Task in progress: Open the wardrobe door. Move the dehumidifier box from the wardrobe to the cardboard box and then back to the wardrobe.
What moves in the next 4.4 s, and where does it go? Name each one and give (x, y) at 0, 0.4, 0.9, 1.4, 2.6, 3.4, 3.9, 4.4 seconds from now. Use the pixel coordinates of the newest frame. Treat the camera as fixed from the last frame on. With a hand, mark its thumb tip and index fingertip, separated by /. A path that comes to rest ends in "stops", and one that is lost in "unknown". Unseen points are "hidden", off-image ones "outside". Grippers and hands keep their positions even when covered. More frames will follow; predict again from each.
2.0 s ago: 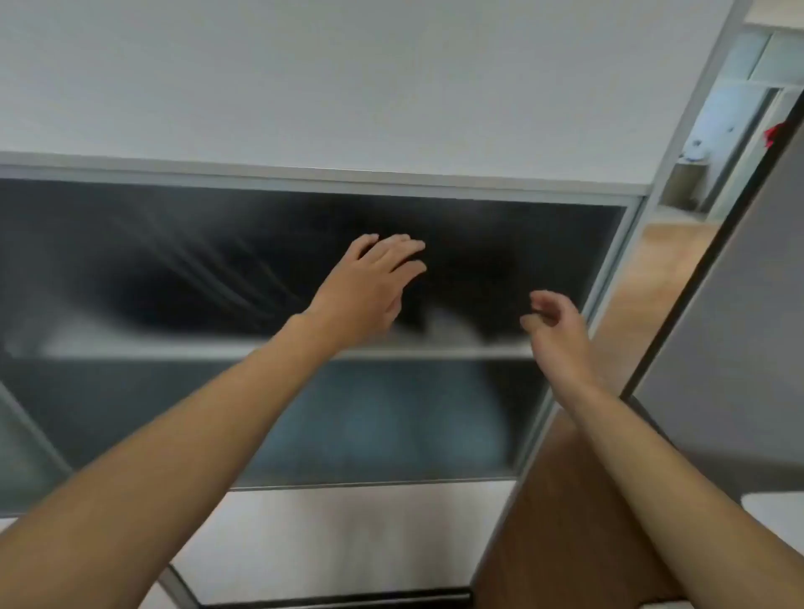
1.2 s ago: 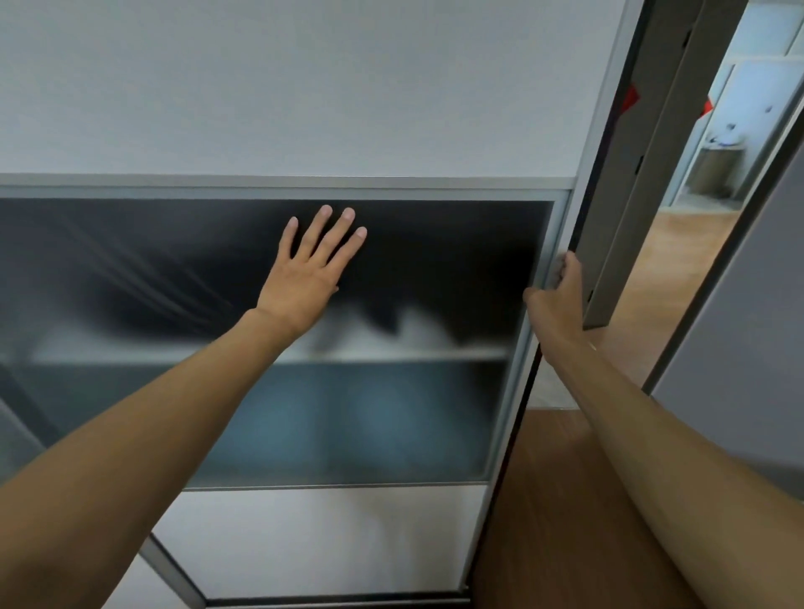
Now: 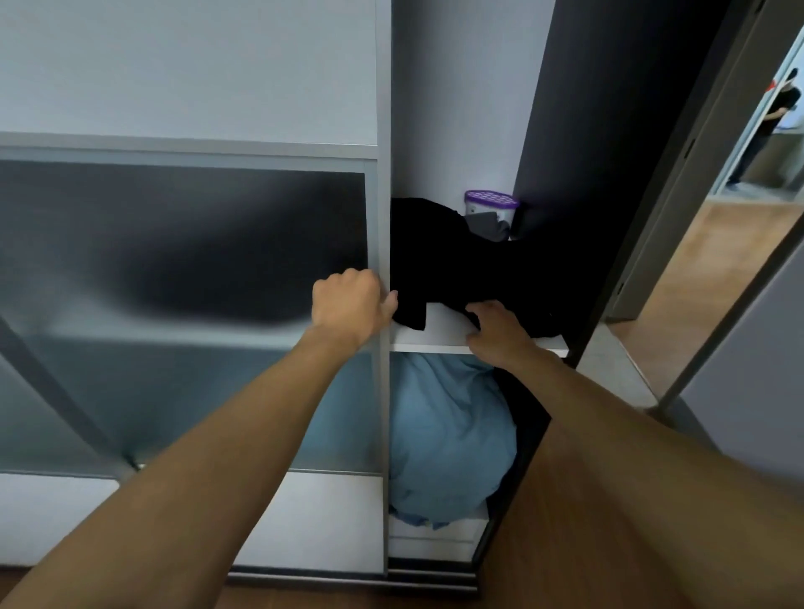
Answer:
sliding wardrobe door with frosted glass: (176, 320) (125, 323) (82, 316) (66, 316) hidden hidden hidden hidden
dehumidifier box with purple lid: (491, 211) (491, 211) (491, 211) (491, 211) (491, 211) (491, 211) (492, 209) (490, 172)
left hand: (393, 290)/(373, 301) (337, 289)/(321, 306) (251, 294)/(231, 297) (271, 346)/(223, 324) (429, 228)/(441, 215) (465, 218)/(458, 214) (473, 220)/(476, 218) (473, 157)/(474, 162)
right hand: (471, 337)/(469, 308) (460, 364)/(464, 336) (457, 371)/(463, 336) (459, 369)/(462, 341) (483, 242)/(485, 223) (508, 213)/(507, 220) (512, 206)/(502, 216) (516, 154)/(506, 160)

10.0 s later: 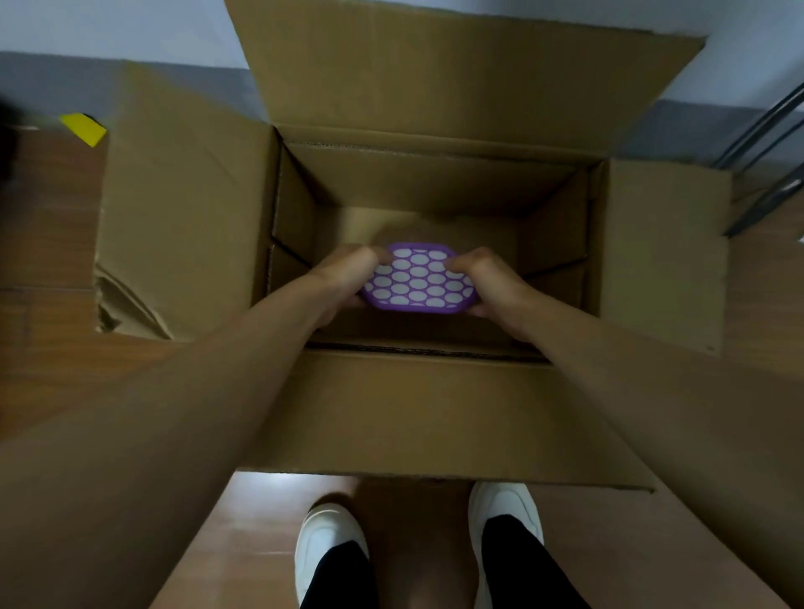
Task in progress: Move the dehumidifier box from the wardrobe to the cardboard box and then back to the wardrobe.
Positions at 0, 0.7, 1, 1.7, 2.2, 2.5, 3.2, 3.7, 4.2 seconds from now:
left hand: (387, 256)/(389, 260) (154, 246)/(223, 208) unknown
right hand: (442, 263)/(452, 262) (620, 137)/(578, 140) unknown

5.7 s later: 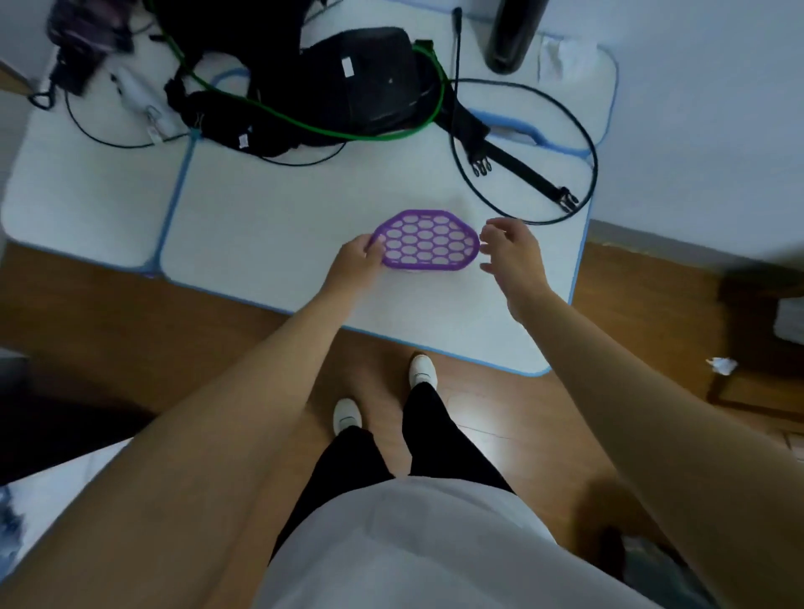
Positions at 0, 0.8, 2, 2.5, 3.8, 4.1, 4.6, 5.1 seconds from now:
left hand: (378, 246)/(384, 251) (378, 246)/(387, 248) outside outside unknown
right hand: (485, 233)/(481, 229) (448, 237)/(437, 238) outside outside unknown

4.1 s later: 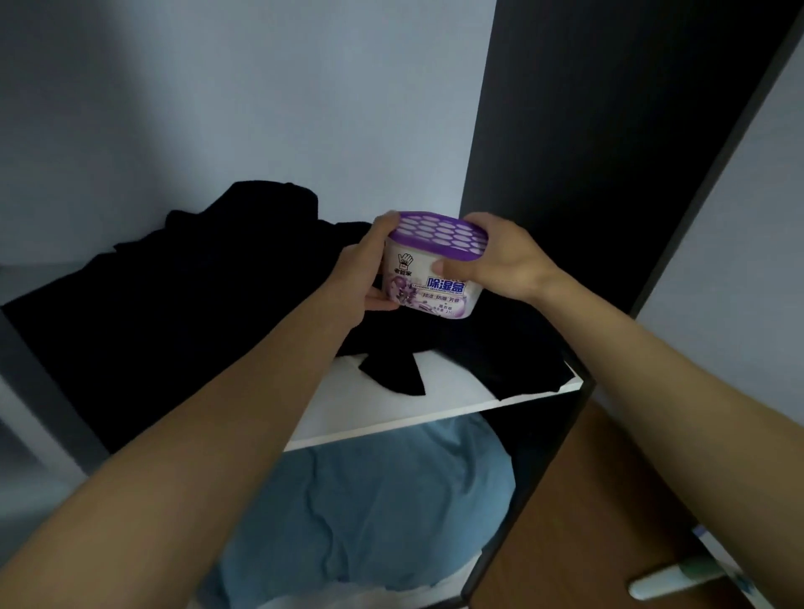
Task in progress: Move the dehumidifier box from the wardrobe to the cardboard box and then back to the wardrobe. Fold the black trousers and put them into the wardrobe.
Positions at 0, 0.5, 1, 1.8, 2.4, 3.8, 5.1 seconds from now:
sliding wardrobe door with frosted glass: (25, 483) hidden hidden hidden hidden outside outside
dehumidifier box with purple lid: (435, 265) (448, 187) (441, 206) (433, 228) stops
black garment with gray lining: (477, 333) (477, 333) (434, 312) (433, 309) (436, 312) (424, 310) (424, 310)
left hand: (400, 213)/(411, 245) (414, 169)/(421, 189) (438, 251)/(424, 258) (421, 245)/(431, 223) (420, 245)/(429, 233) (184, 399)/(174, 408) outside
right hand: (431, 271)/(452, 236) (444, 192)/(470, 162) (435, 207)/(460, 189) (432, 230)/(445, 204) (437, 231)/(446, 204) (327, 400)/(333, 364) (183, 362)/(201, 338)

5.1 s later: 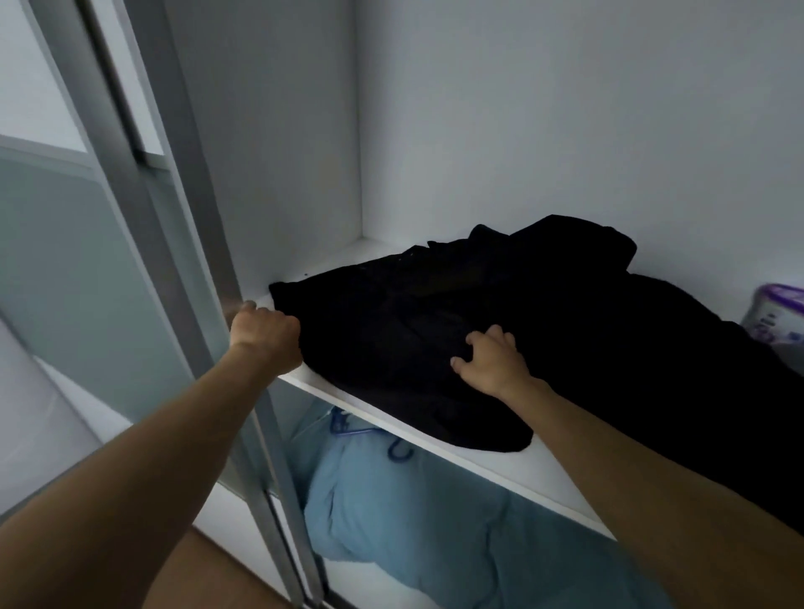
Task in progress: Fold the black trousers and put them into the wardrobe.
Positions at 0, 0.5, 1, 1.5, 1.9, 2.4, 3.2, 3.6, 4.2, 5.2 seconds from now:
sliding wardrobe door with frosted glass: (195, 289) (206, 312) stops
black trousers: (402, 345) (429, 351) (421, 344) (402, 338) (396, 331) (363, 327) (342, 364) (349, 447) outside outside
black garment with gray lining: (653, 364) (670, 326) (657, 339) (641, 334) (611, 361) stops
left hand: (289, 344)/(284, 340) (394, 330)/(393, 326) (396, 316)/(394, 328) (422, 279)/(417, 306) (410, 318)/(420, 299) (355, 318)/(357, 310) (295, 336)/(272, 338) (308, 390)/(314, 401) (290, 594)/(290, 553) outside
right hand: (452, 358)/(469, 342) (494, 260)/(515, 224) (515, 263)/(553, 250) (506, 285)/(516, 298) (415, 355)/(410, 370) (378, 368)/(421, 318) (406, 435)/(402, 434) (395, 563)/(396, 568) outside outside

